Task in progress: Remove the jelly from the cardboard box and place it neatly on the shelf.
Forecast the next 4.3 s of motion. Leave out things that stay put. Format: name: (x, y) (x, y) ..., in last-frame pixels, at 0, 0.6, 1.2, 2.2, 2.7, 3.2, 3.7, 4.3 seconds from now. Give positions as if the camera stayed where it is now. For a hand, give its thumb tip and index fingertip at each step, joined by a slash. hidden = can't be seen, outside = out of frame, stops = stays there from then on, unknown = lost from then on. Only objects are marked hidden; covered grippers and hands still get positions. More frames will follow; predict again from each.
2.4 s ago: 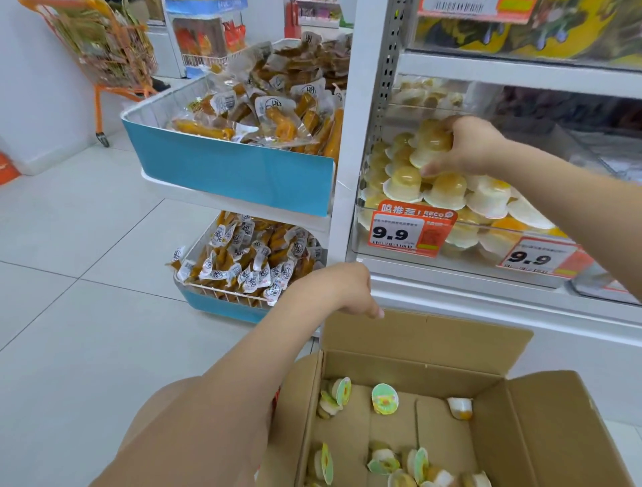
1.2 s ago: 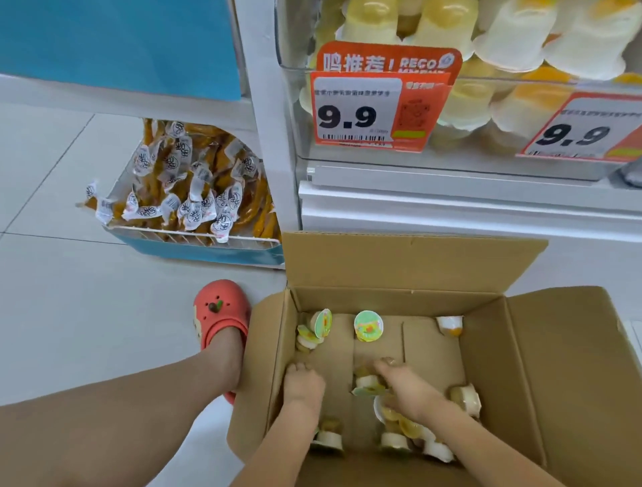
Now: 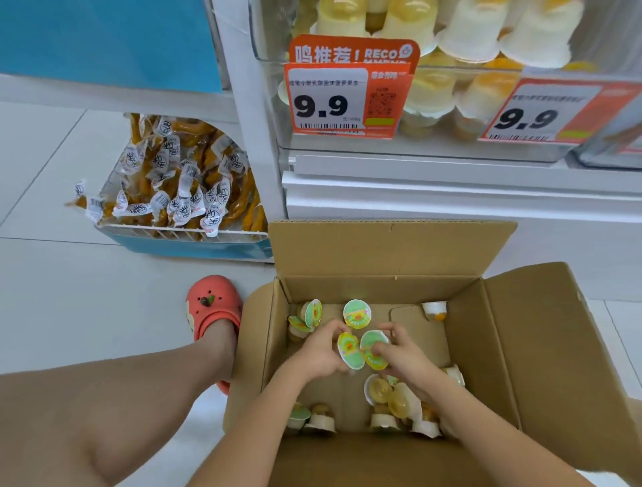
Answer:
green-lidded jelly cup: (349, 350) (450, 295) (577, 237) outside hidden hidden hidden hidden
green-lidded jelly cup: (375, 348) (448, 271) (502, 219) outside outside outside outside outside
left hand: (355, 374)/(351, 337) (434, 288)/(407, 240) (494, 252)/(468, 168) (371, 144)/(365, 76) (358, 136)/(354, 84) (360, 137)/(360, 79) (354, 207)/(359, 176) (303, 391)/(319, 370)
right hand: (370, 346)/(372, 331) (438, 252)/(432, 229) (503, 199)/(432, 196) outside outside outside (528, 106)/(536, 85) (409, 387)/(397, 356)

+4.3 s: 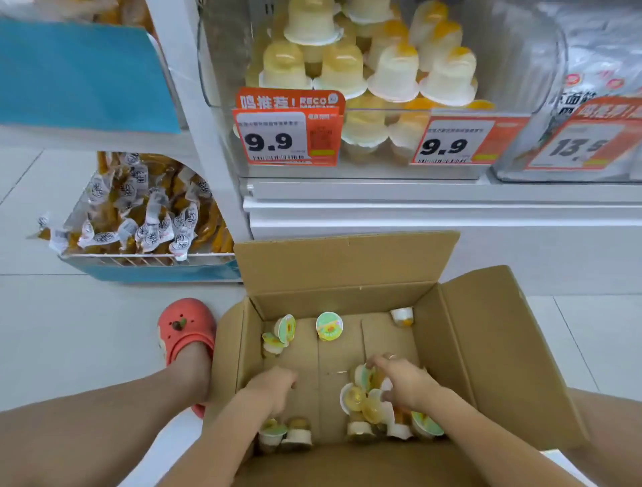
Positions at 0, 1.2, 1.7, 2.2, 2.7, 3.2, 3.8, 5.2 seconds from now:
green-lidded jelly cup: (297, 434) (347, 254) (373, 253) (399, 249) outside hidden hidden hidden
green-lidded jelly cup: (364, 378) (381, 243) (406, 225) (426, 210) outside (372, 10) stops
green-lidded jelly cup: (272, 434) (272, 434) hidden hidden hidden hidden hidden (314, 335)
green-lidded jelly cup: (377, 410) (377, 410) (377, 410) (377, 410) (377, 410) (377, 410) (377, 410) (358, 326)
left hand: (278, 406)/(294, 384) (344, 220)/(367, 225) (390, 209)/(410, 214) (443, 222)/(435, 223) (310, 167)/(293, 121) (299, 192)/(298, 135) (308, 252)/(310, 198) (323, 361)/(311, 314)
right hand: (380, 392)/(368, 363) (383, 237)/(384, 230) (391, 242)/(386, 191) (404, 265)/(388, 181) outside (354, 40)/outside (390, 133)/(391, 88) (357, 318)/(349, 309)

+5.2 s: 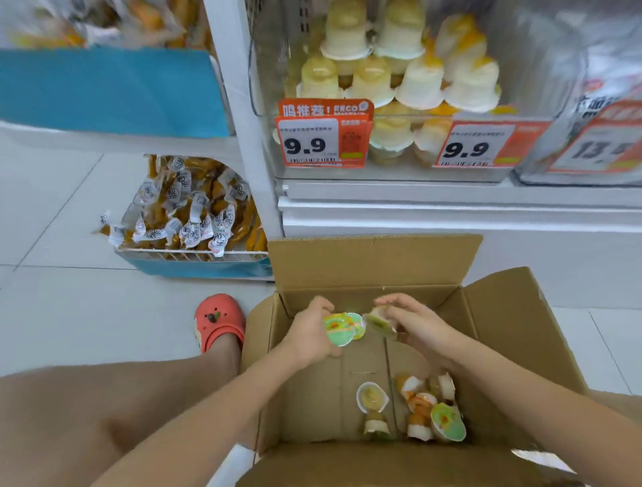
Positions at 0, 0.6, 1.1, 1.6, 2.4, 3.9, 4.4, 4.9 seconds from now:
green-lidded jelly cup: (338, 328) (388, 222) (391, 238) (328, 372) (294, 393) stops
green-lidded jelly cup: (381, 320) (412, 194) (411, 209) (381, 364) (368, 358) stops
orange-lidded jelly cup: (421, 404) (421, 404) (421, 404) (421, 404) (421, 404) (378, 293) (414, 225) (410, 198)
orange-lidded jelly cup: (408, 386) (408, 386) (408, 386) (409, 377) (410, 367) (415, 282) (451, 217) (451, 189)
left hand: (347, 353)/(336, 309) (409, 237)/(397, 202) (415, 231)/(415, 215) (335, 390)/(332, 360) (368, 405)/(377, 400) (381, 278)/(389, 282) (444, 209)/(433, 207) (450, 176)/(441, 189)
right hand: (380, 313)/(372, 305) (414, 214)/(403, 167) (410, 220)/(398, 180) (384, 369)/(383, 349) (406, 350)/(399, 354) (418, 269)/(406, 266) (430, 241)/(424, 192) (420, 237)/(414, 163)

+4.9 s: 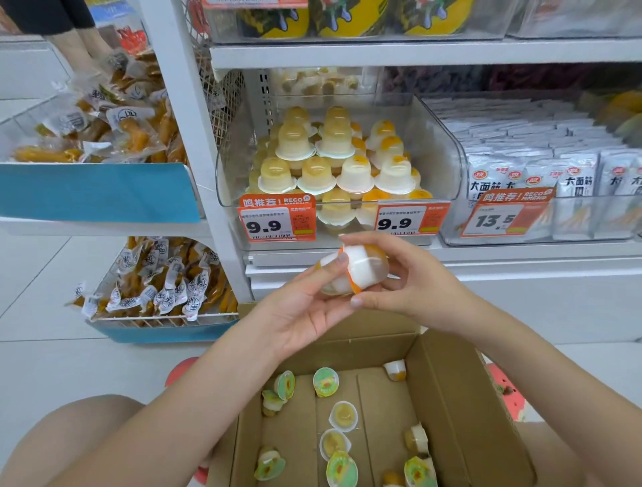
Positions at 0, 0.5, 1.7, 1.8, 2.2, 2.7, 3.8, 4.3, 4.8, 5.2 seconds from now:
orange-lidded jelly cup: (366, 265) (374, 267) (371, 118) stops
orange-lidded jelly cup: (392, 480) (392, 480) (392, 480) (392, 480) (392, 480) (392, 480) (352, 421) (336, 387) (336, 341) (341, 318)
orange-lidded jelly cup: (395, 370) (395, 370) (395, 370) (395, 370) (395, 370) (395, 370) (395, 370) (389, 373) (369, 330) (372, 305)
left hand: (359, 258)/(368, 260) (364, 270)/(370, 264) (305, 239)/(300, 218) (306, 240)/(300, 218) (296, 257)/(295, 238) (339, 446)/(349, 433) (350, 407)/(355, 409) (329, 380)/(333, 381) (341, 335)/(347, 330) (359, 315)/(361, 298)
right hand: (349, 302)/(340, 244) (355, 298)/(347, 245) (363, 142)/(359, 108) (362, 143)/(357, 107) (396, 142)/(395, 112) (421, 412)/(404, 399) (392, 380)/(390, 364) (383, 376)/(398, 365) (374, 351)/(374, 313) (363, 339)/(349, 290)

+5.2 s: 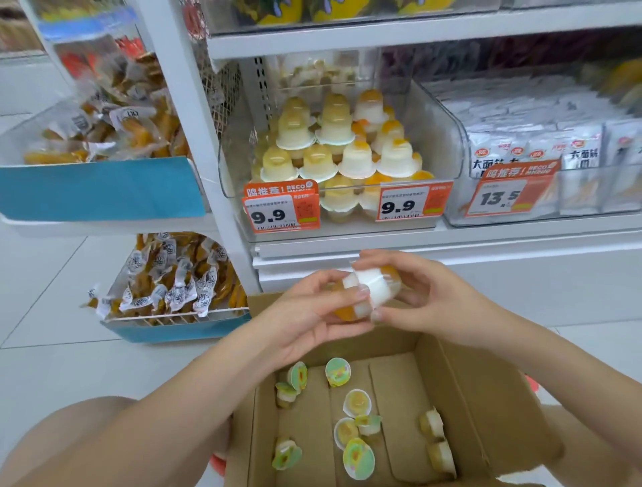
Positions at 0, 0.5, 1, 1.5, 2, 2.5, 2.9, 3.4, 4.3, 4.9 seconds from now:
orange-lidded jelly cup: (349, 298) (335, 283) (368, 150) hidden hidden hidden hidden hidden hidden hidden
orange-lidded jelly cup: (379, 284) (363, 268) (404, 143) (373, 114) (373, 124) stops
green-lidded jelly cup: (346, 433) (346, 433) (346, 433) (346, 433) (346, 433) (346, 433) (346, 433) (348, 426) (330, 280) (325, 263)
green-lidded jelly cup: (368, 425) (368, 425) (368, 425) (368, 425) (368, 425) (368, 425) (368, 425) (368, 418) (380, 269) (378, 257)
left hand: (367, 294)/(368, 280) (351, 264)/(362, 270) (333, 236)/(334, 246) (272, 260)/(281, 227) (279, 252)/(283, 214) (296, 360)/(304, 339) (323, 427)/(335, 412) (345, 431)/(347, 410) (323, 325)/(331, 268) (326, 301)/(322, 251)
right hand: (372, 318)/(356, 271) (352, 309)/(336, 252) (370, 166)/(383, 130) (358, 136)/(378, 94) (362, 146)/(374, 106) (386, 301)/(384, 284) (382, 428)/(377, 402) (360, 426)/(372, 411) (370, 293)/(375, 243) (368, 281)/(372, 232)

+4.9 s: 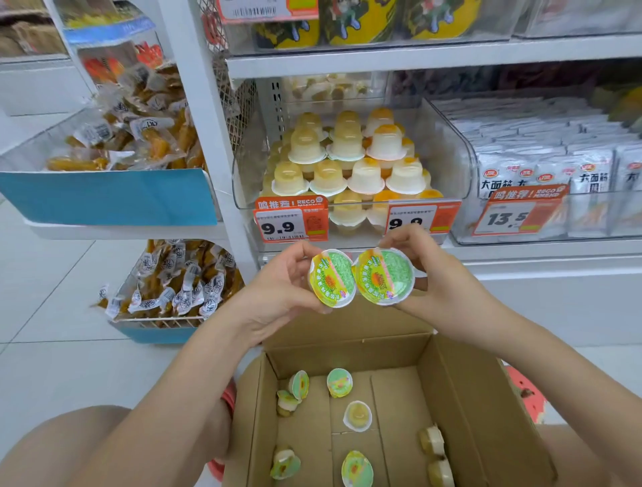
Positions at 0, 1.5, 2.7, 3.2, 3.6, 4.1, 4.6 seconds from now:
green-lidded jelly cup: (332, 278) (332, 265) hidden hidden hidden hidden hidden
green-lidded jelly cup: (384, 275) (370, 260) (321, 107) (317, 111) hidden hidden hidden
green-lidded jelly cup: (298, 385) (298, 385) (298, 385) (298, 385) (298, 385) (301, 379) (317, 377)
left hand: (331, 316)/(329, 266) (348, 266)/(357, 260) (298, 235)/(290, 226) (296, 256)/(291, 238) (285, 406)/(294, 390) (300, 393)/(295, 376) (318, 375)/(318, 368)
right hand: (374, 298)/(379, 250) (348, 283)/(346, 237) (311, 128)/(324, 88) (336, 141)/(346, 95) (371, 395)/(360, 362) (327, 405)/(344, 374) (342, 396)/(348, 362)

